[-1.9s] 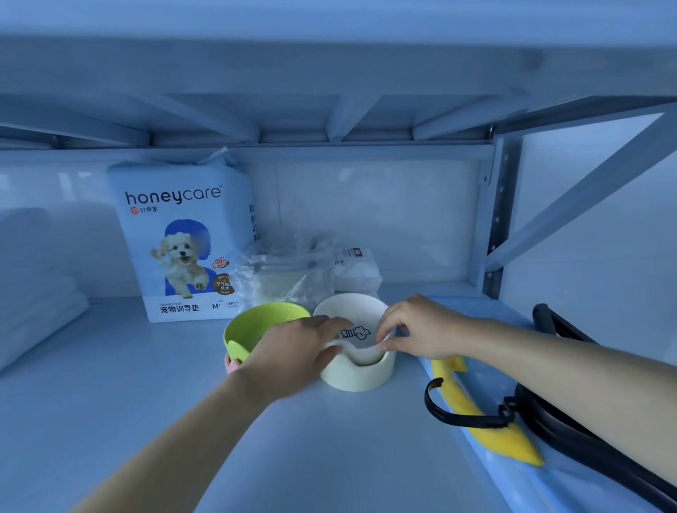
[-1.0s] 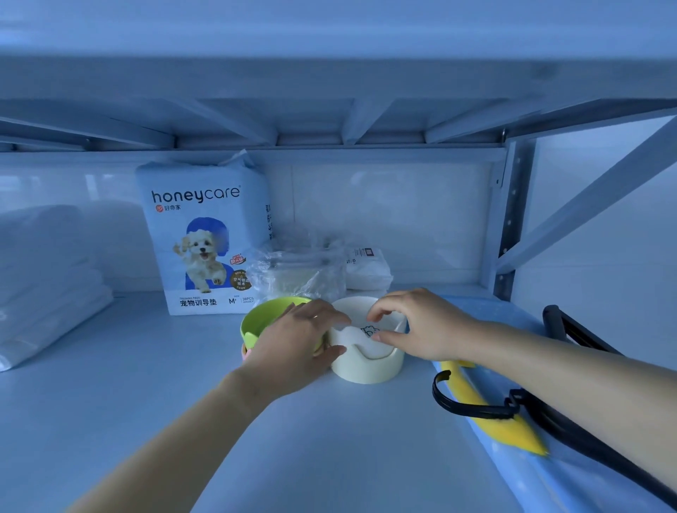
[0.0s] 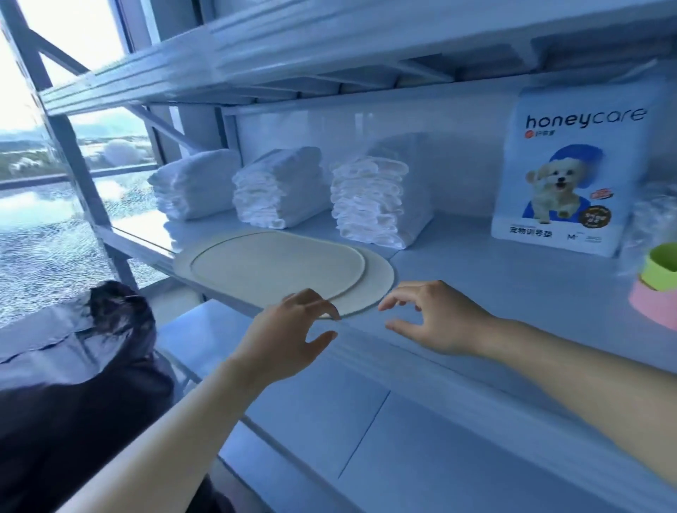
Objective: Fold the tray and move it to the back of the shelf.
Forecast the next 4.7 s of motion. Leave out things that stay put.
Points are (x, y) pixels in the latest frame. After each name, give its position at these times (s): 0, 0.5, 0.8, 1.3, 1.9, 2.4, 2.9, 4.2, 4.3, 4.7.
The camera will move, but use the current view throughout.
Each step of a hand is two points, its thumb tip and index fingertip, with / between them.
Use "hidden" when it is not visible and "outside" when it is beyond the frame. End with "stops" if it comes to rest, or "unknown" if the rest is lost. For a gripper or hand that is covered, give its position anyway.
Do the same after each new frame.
beige oval silicone tray mat: (281, 269) (281, 269) (281, 269) (287, 292) (283, 286) (286, 281) (270, 272) (305, 290) (300, 286) (297, 284)
left hand: (336, 328)/(340, 314) (250, 292)/(253, 281) (248, 271)/(253, 269) (247, 256)/(255, 251) (224, 240)/(229, 232) (220, 240)/(212, 217) (206, 233)/(211, 210) (280, 261)/(299, 252) (269, 258)/(295, 249) (268, 260)/(287, 251)
right hand: (383, 320)/(377, 307) (291, 277)/(290, 271) (269, 264)/(271, 259) (264, 258)/(266, 248) (259, 252)/(270, 242) (260, 254)/(268, 247) (229, 232)/(230, 218) (308, 264)/(310, 259) (296, 266)/(301, 265) (254, 283)/(271, 266)

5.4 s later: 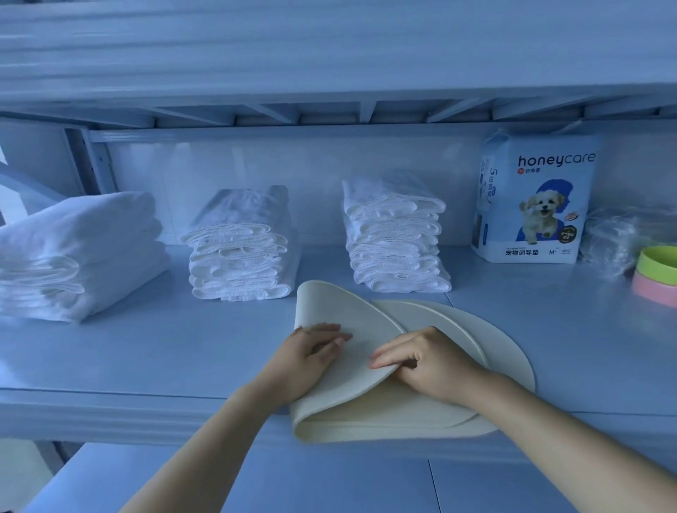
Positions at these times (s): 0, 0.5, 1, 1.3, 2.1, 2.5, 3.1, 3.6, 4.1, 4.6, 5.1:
beige oval silicone tray mat: (391, 370) (423, 363) (427, 367) (422, 371) (422, 377) (420, 381) (423, 378) (449, 373) (555, 344) (577, 316) (573, 316)
left hand: (341, 337)/(355, 332) (430, 361)/(443, 348) (426, 353)/(434, 337) (399, 327)/(396, 320) (378, 310)/(393, 307) (360, 301)/(366, 285) (363, 307)/(381, 294) (396, 291)/(428, 288) (492, 270)/(522, 268) (531, 269)/(533, 262) (566, 299)/(554, 282)
right hand: (400, 365)/(371, 367) (508, 370)/(468, 370) (475, 351)/(463, 349) (450, 335)/(444, 336) (429, 319)/(447, 307) (432, 319)/(455, 311) (443, 326)/(477, 311) (500, 320)/(502, 304) (596, 293)/(593, 285) (608, 261)/(598, 257) (579, 291)/(569, 278)

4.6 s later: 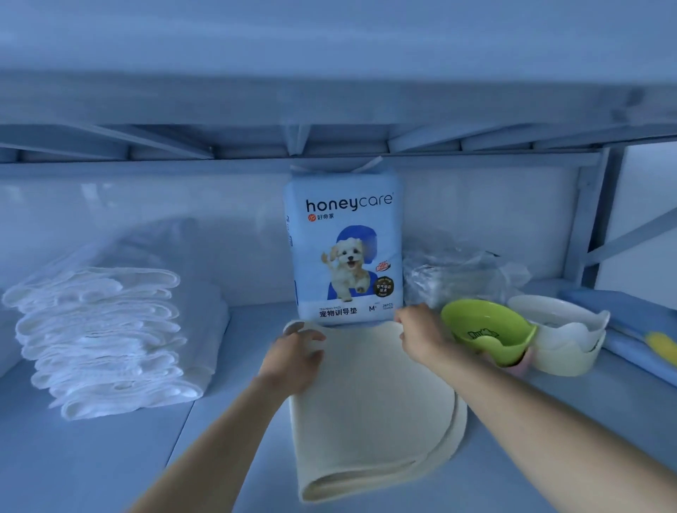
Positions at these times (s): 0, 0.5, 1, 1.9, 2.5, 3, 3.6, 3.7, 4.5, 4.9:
beige oval silicone tray mat: (372, 407) (364, 411) (361, 406) (365, 411) (363, 410) (360, 411) (357, 390) (358, 394) stops
left hand: (317, 348)/(326, 335) (348, 392)/(348, 362) (324, 376)/(329, 353) (311, 351)/(320, 338) (301, 342)/(310, 331) (303, 351)/(310, 337) (309, 333)/(320, 315) (310, 343)/(322, 336) (333, 363)/(337, 346) (336, 362)/(340, 348)
right hand: (408, 326)/(401, 320) (372, 374)/(372, 350) (372, 375)/(376, 355) (363, 351)/(381, 340) (368, 351)/(383, 324) (403, 341)/(383, 326) (405, 318)/(384, 307) (404, 320)/(385, 312) (371, 362)/(371, 357) (374, 371)/(372, 347)

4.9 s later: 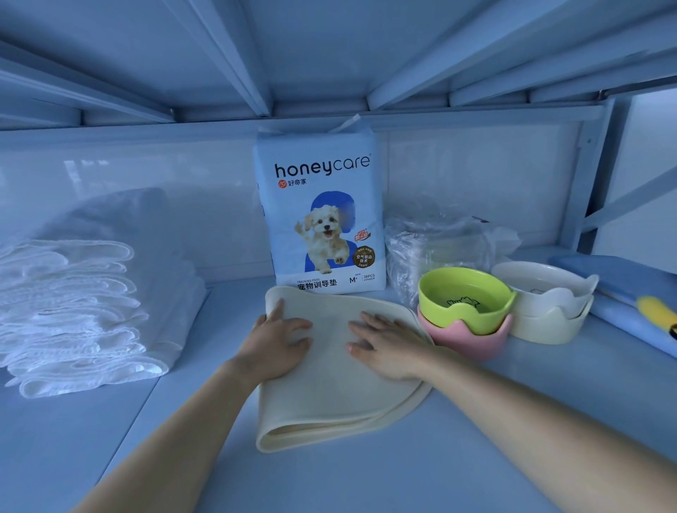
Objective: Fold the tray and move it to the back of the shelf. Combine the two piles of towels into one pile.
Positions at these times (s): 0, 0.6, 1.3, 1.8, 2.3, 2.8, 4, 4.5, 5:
beige oval silicone tray mat: (335, 368) (335, 365) (336, 369) (325, 367) (332, 367) (332, 363) (284, 323) stops
left hand: (310, 335)/(315, 321) (302, 334)/(309, 298) (280, 329)/(275, 302) (274, 325)/(274, 305) (313, 335)/(306, 323) (310, 339)/(312, 320) outside outside outside
right hand: (348, 343)/(349, 319) (340, 343)/(339, 321) (357, 320)/(374, 317) (354, 318)/(368, 315) (370, 323)/(374, 316) (350, 336)/(358, 344) outside outside outside

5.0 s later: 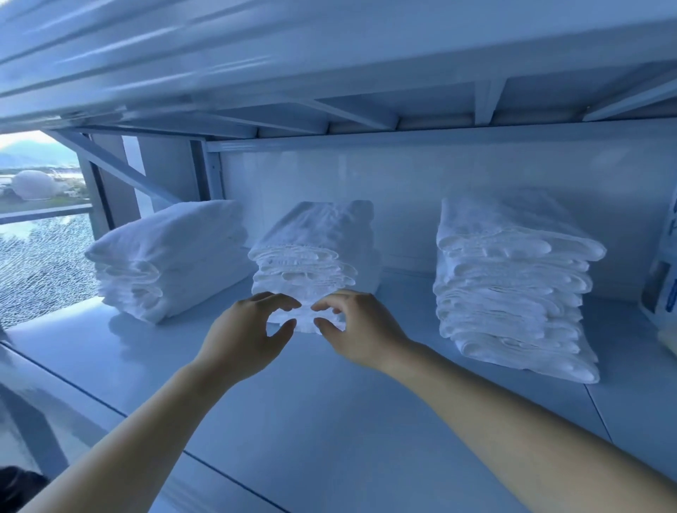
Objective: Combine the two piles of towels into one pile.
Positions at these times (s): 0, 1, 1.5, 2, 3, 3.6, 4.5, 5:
rounded stack of white towels: (169, 259) (169, 259) (163, 260) (183, 255) (214, 245) (218, 245) (224, 243) (216, 242)
left hand: (291, 319)/(299, 304) (137, 301)/(145, 276) (142, 301)/(130, 242) (158, 292)/(147, 239) (185, 274)/(186, 242) (179, 271)/(186, 257) (194, 280)/(198, 260) (195, 252)/(205, 231)
right hand: (315, 317)/(311, 304) (169, 296)/(173, 277) (152, 290)/(148, 246) (162, 288)/(161, 244) (203, 277)/(201, 236) (209, 281)/(202, 252) (204, 281)/(214, 261) (203, 254)/(204, 224)

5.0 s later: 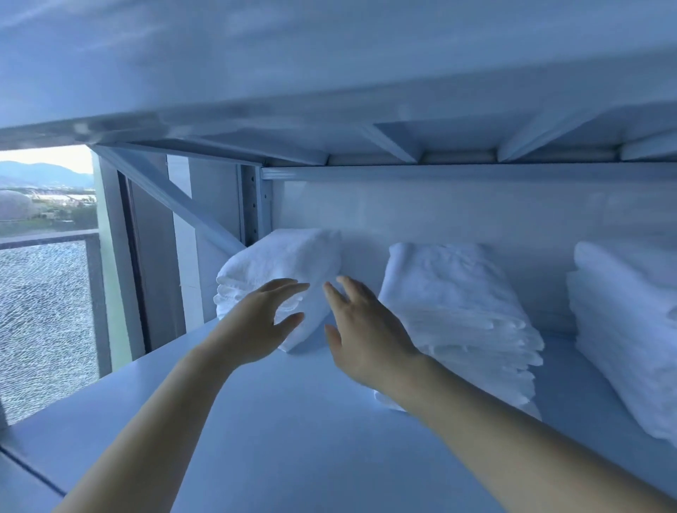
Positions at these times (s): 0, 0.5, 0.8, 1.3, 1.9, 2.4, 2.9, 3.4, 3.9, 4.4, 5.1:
flat-topped stack of white towels: (460, 323) (460, 323) (456, 334) (447, 330) (421, 316) (412, 310) (360, 299) stops
left hand: (303, 311)/(312, 281) (453, 401)/(462, 306) (457, 422)/(457, 317) (416, 406)/(445, 331) (388, 391)/(412, 335) (356, 370)/(402, 326) (304, 361)/(343, 313) (336, 363)/(354, 333) (351, 369)/(353, 322) (356, 361)/(350, 327) (364, 366)/(361, 327)
right hand: (328, 317)/(324, 274) (482, 364)/(477, 304) (516, 420)/(510, 329) (507, 419)/(502, 330) (482, 389)/(478, 323) (462, 376)/(474, 313) (396, 356)/(389, 303) (387, 370)/(389, 322) (396, 370)/(387, 343) (392, 367)/(386, 340) (389, 356)/(384, 326)

